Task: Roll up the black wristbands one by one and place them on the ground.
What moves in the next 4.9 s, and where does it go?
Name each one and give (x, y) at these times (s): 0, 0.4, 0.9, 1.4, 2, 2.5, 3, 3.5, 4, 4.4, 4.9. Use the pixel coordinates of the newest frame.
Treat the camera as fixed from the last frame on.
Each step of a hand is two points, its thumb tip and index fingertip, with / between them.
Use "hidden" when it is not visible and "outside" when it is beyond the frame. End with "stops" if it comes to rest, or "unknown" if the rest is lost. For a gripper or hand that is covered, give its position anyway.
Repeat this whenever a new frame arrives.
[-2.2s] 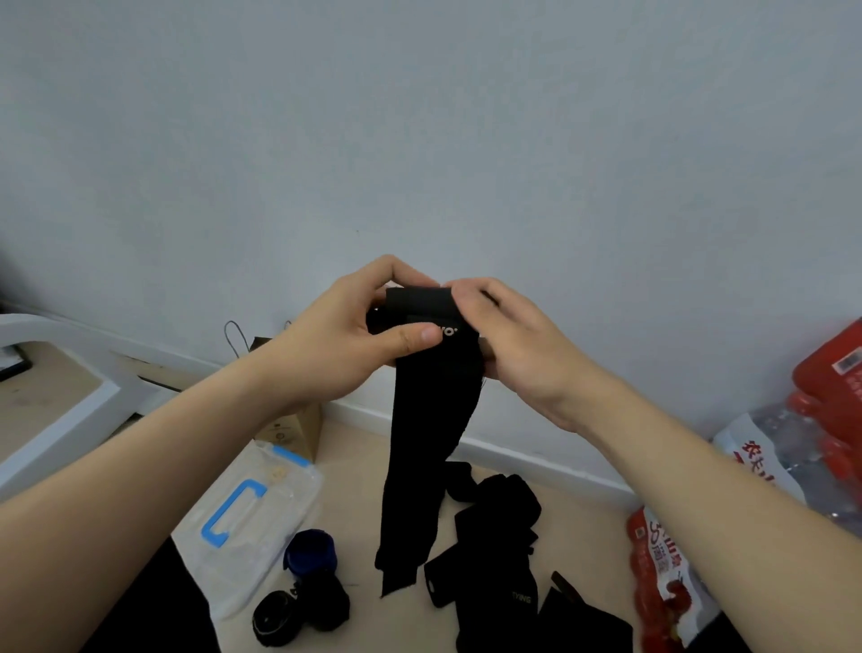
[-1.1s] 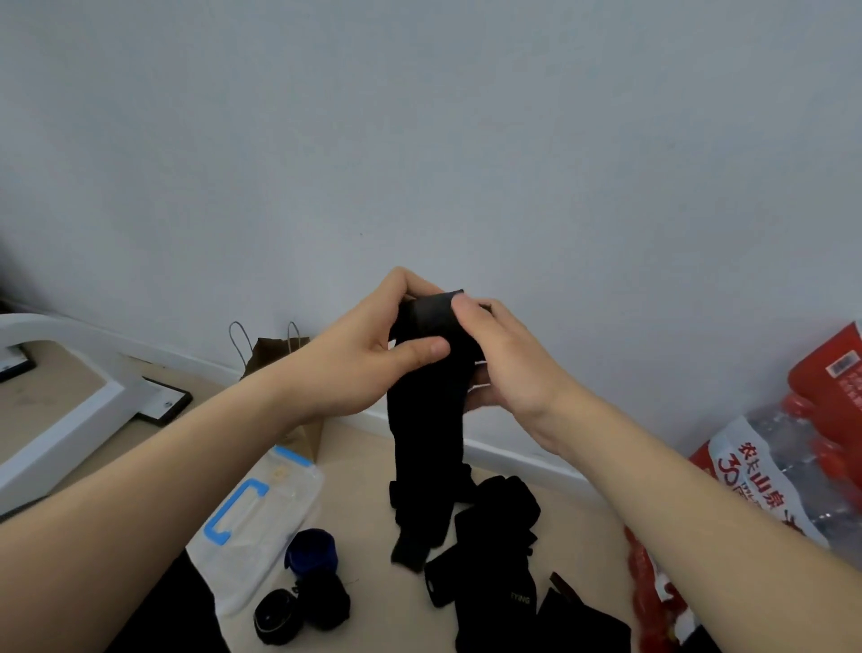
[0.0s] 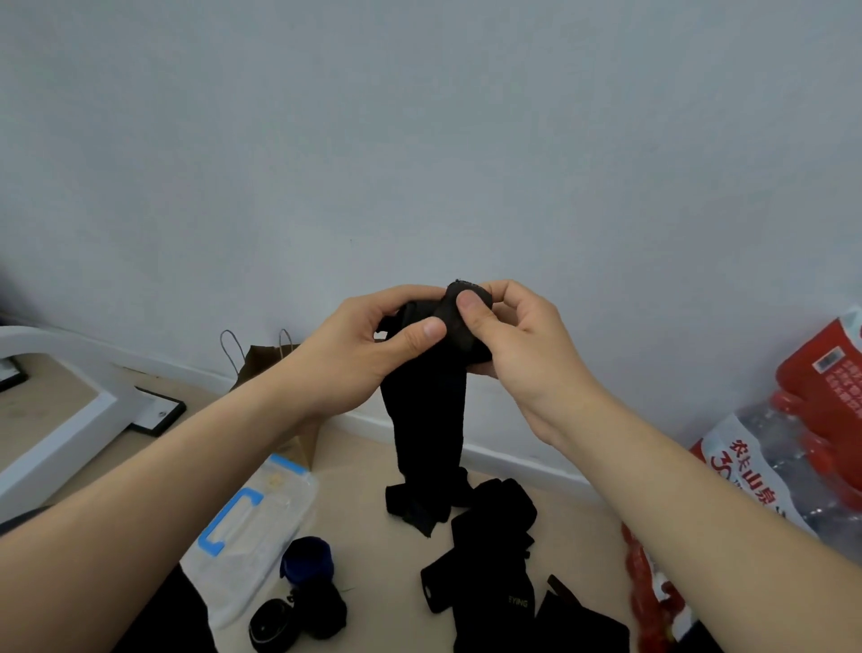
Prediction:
black wristband with white logo: (430, 366) (425, 376) (420, 352) (424, 361) (443, 359) (439, 384) (437, 365) (474, 348) (465, 337) (458, 332) (475, 326)
left hand: (437, 322)/(454, 299) (437, 331)/(452, 321) (393, 287)/(420, 300) (415, 305)/(417, 287) (426, 309)/(446, 327) (432, 352)/(433, 307) (416, 329)/(426, 295) (446, 341)/(460, 336) (455, 376)/(444, 280) (471, 387)/(442, 310) (470, 389)/(448, 290)
right hand: (464, 299)/(462, 308) (452, 299)/(434, 329) (427, 358)/(437, 326) (442, 333)/(416, 342) (450, 307)/(439, 297) (446, 308)/(429, 317) (438, 334)/(461, 303) (516, 314)/(465, 294) (478, 297)/(470, 311) (480, 302)/(460, 302) (511, 299)/(492, 316)

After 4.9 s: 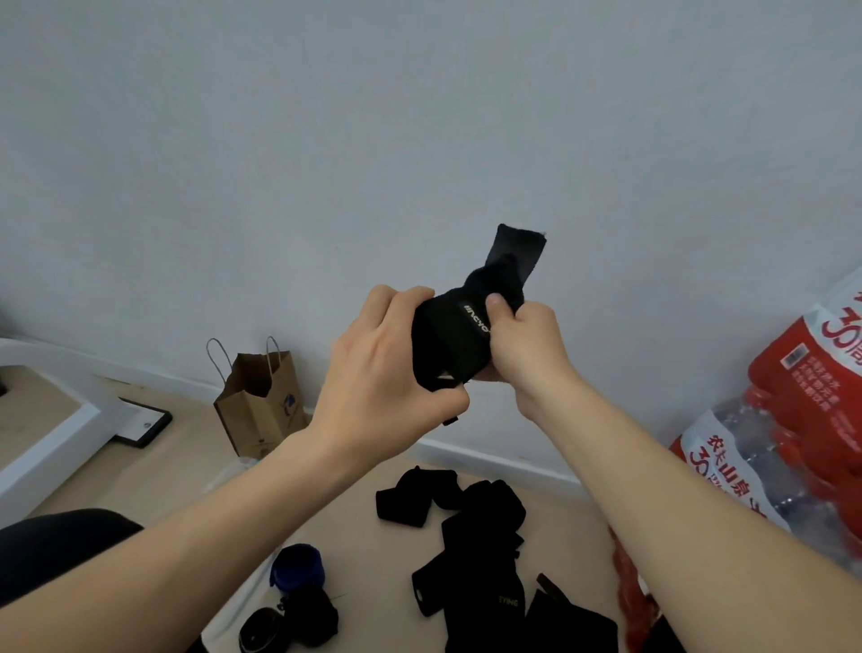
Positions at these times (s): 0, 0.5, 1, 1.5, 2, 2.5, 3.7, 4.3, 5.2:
black wristband with white logo: (458, 330) (440, 332) (432, 353) (434, 360) (436, 346) (439, 356) (351, 613) outside outside
black wristband with thumb hole: hidden hidden hidden hidden hidden hidden outside (478, 649) outside
left hand: (453, 391)/(430, 296) (472, 369)/(410, 321) (435, 370)/(419, 323) (442, 350)/(422, 303) (435, 335)/(434, 325) (431, 326)/(435, 323) (362, 626)/(349, 576) outside/(306, 632) outside
right hand: (493, 303)/(475, 319) (467, 305)/(446, 302) (453, 314)/(441, 317) (443, 328)/(422, 323) (440, 311)/(444, 312) (470, 314)/(448, 323) (434, 558)/(428, 567) outside/(496, 646) (478, 640)/(474, 604)

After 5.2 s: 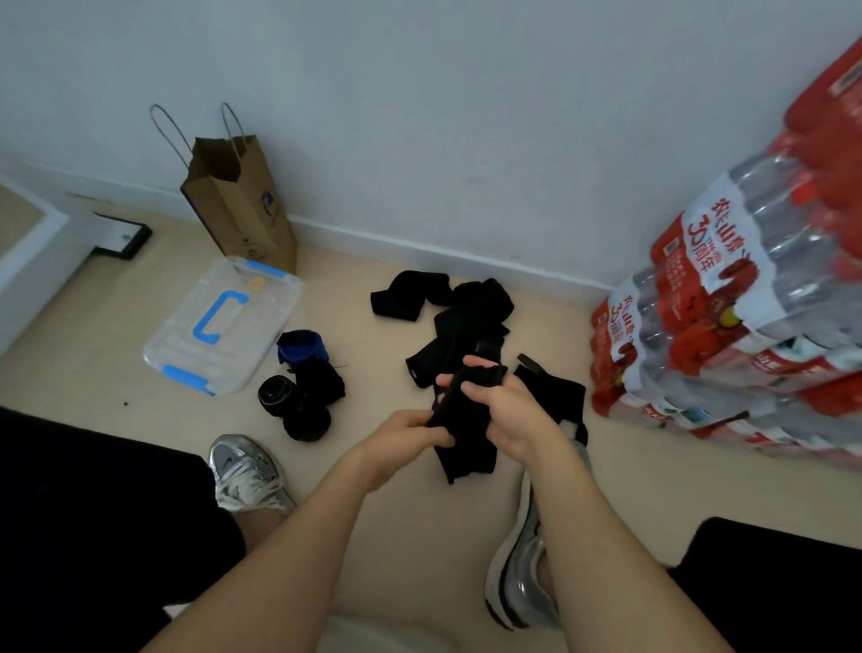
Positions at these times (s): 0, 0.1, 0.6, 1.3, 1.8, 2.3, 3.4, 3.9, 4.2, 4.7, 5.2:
black wristband with thumb hole: (465, 417) (465, 427) (438, 453) (424, 455) (419, 352) (387, 325) (400, 313) (390, 308) (386, 295) (399, 312) (385, 329)
left hand: (453, 441)/(462, 427) (448, 444)/(452, 444) (395, 458)/(374, 456) (373, 439)/(382, 427) (415, 356)/(418, 354) (366, 276)/(375, 269) (374, 318)/(393, 292) (378, 315)/(392, 270) (374, 286)/(387, 271) (355, 326)/(377, 283) (378, 320)/(380, 343)
right hand: (465, 384)/(463, 361) (476, 380)/(477, 358) (506, 428)/(502, 412) (462, 405)/(448, 379) (444, 311)/(447, 315) (429, 347)/(412, 349) (429, 279)/(427, 274) (400, 305)/(411, 300) (384, 297)/(409, 279) (408, 313)/(431, 345) (428, 286)/(427, 315)

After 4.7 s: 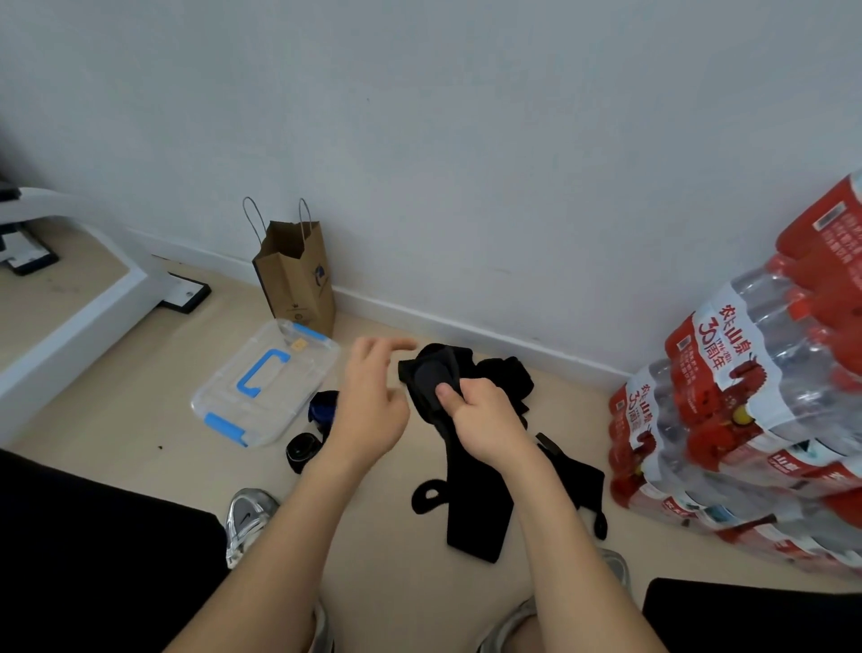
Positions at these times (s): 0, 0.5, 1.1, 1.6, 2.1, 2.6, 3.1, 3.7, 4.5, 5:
black wristband with thumb hole: (434, 384) (422, 398) (423, 422) (438, 397) (437, 366) (429, 380) stops
left hand: (393, 392)/(416, 356) (413, 389)/(412, 411) (418, 431)/(416, 409) (422, 328)/(444, 327) (438, 289)/(443, 313) (430, 291)/(444, 290) (438, 298)/(428, 305) (440, 312)/(445, 308) (432, 317)/(439, 315) (442, 312)/(443, 311)
right hand: (439, 385)/(459, 416) (464, 364)/(461, 389) (443, 371)/(437, 363) (442, 349)/(447, 315) (470, 293)/(461, 288) (462, 300)/(451, 289) (455, 314)/(453, 317) (456, 325)/(459, 313) (459, 316)/(460, 315) (450, 318)/(458, 303)

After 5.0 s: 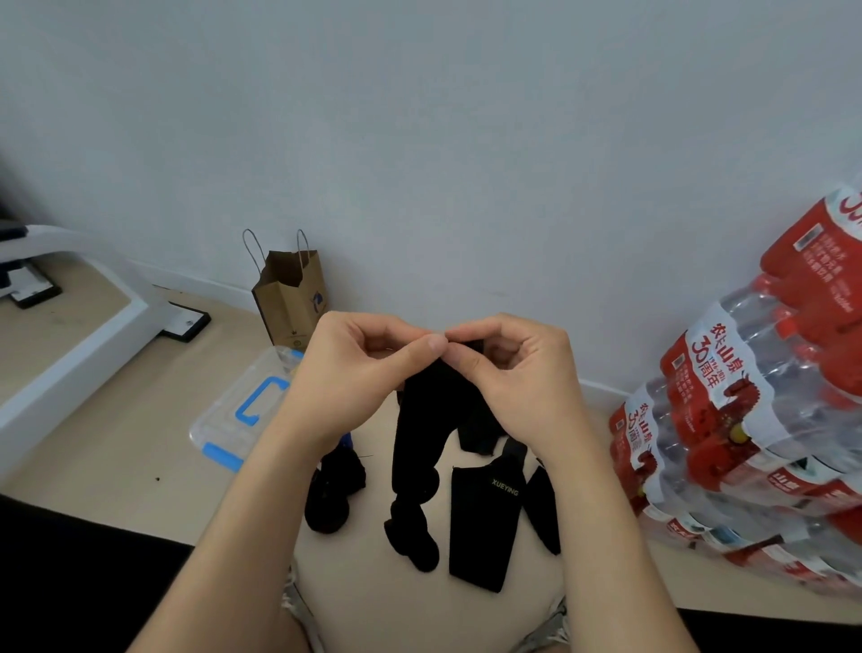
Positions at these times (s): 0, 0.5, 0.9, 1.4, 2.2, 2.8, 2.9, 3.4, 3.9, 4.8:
left hand: (435, 341)/(435, 339) (430, 357)/(431, 348) (436, 349)/(440, 336) (436, 337)/(440, 323) (433, 341)/(439, 326) (438, 361)/(431, 333) (436, 357)/(437, 337) (431, 350)/(445, 349) (435, 375)/(446, 352) (429, 361)/(437, 356)
right hand: (443, 346)/(450, 331) (443, 359)/(444, 348) (450, 352)/(450, 335) (459, 329)/(452, 316) (444, 322)/(433, 325) (445, 335)/(448, 339) (448, 341)/(455, 338) (448, 352)/(455, 343) (455, 357)/(460, 344) (449, 352)/(440, 349)

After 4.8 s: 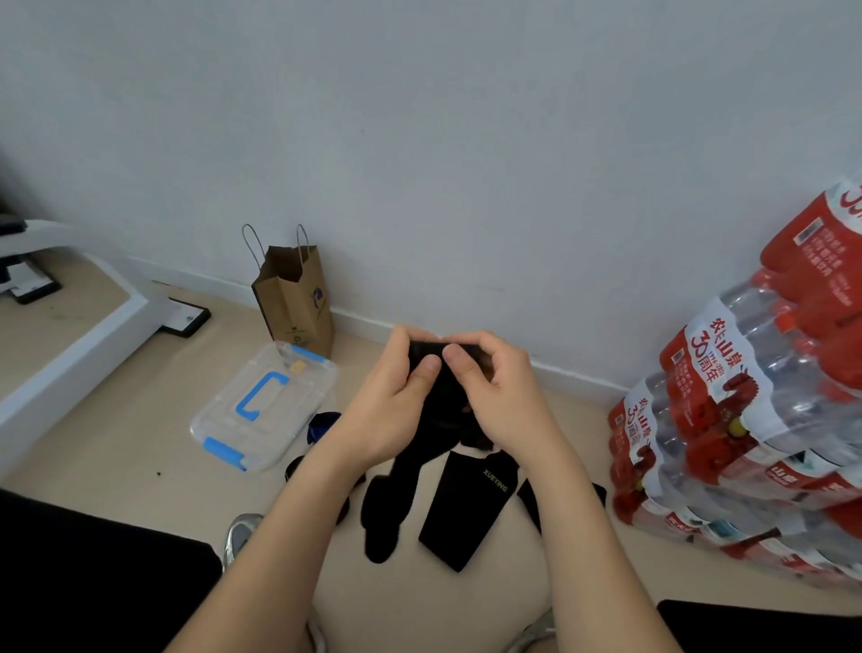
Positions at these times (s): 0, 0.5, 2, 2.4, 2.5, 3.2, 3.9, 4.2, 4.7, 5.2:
black wristband with thumb hole: (438, 397) (418, 381) (442, 377) (434, 383) (428, 386) (443, 384) (438, 385) (427, 388) (416, 337) (456, 366)
left hand: (429, 354)/(437, 350) (398, 335)/(412, 332) (433, 336)/(444, 330) (425, 322)/(436, 334) (427, 330)/(438, 332) (439, 340)/(438, 343) (418, 335)/(436, 323) (417, 339)/(423, 331) (397, 371)/(425, 351) (435, 375)/(441, 353)
right hand: (449, 346)/(440, 343) (435, 403)/(452, 327) (456, 334)/(454, 318) (444, 347)/(444, 318) (453, 342)/(452, 316) (470, 320)/(439, 321) (460, 327)/(442, 310) (452, 337)/(443, 315) (436, 387)/(422, 355) (450, 358)/(439, 354)

